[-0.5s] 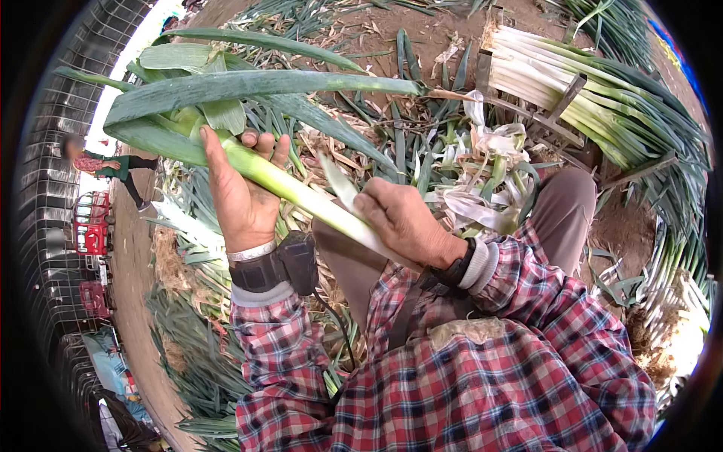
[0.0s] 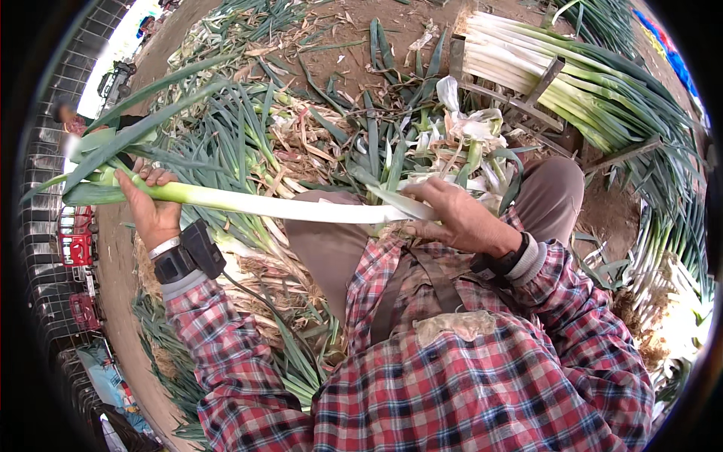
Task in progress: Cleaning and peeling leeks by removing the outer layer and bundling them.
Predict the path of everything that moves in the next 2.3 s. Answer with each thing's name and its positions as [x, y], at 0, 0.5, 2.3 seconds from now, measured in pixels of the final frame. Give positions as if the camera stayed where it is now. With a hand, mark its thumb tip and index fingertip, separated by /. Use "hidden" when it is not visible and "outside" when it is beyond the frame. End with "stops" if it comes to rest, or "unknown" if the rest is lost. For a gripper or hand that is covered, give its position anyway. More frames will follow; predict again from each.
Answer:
long leek with green leaves: [198, 195] [191, 218] [290, 55]
pale strip of leek skin: [401, 203] [342, 253] hidden
left hand: [111, 170]/[133, 161] [99, 187]/[123, 164] [249, 37]/[261, 32]
right hand: [407, 218]/[414, 204] [349, 260]/[330, 223] [453, 145]/[446, 120]

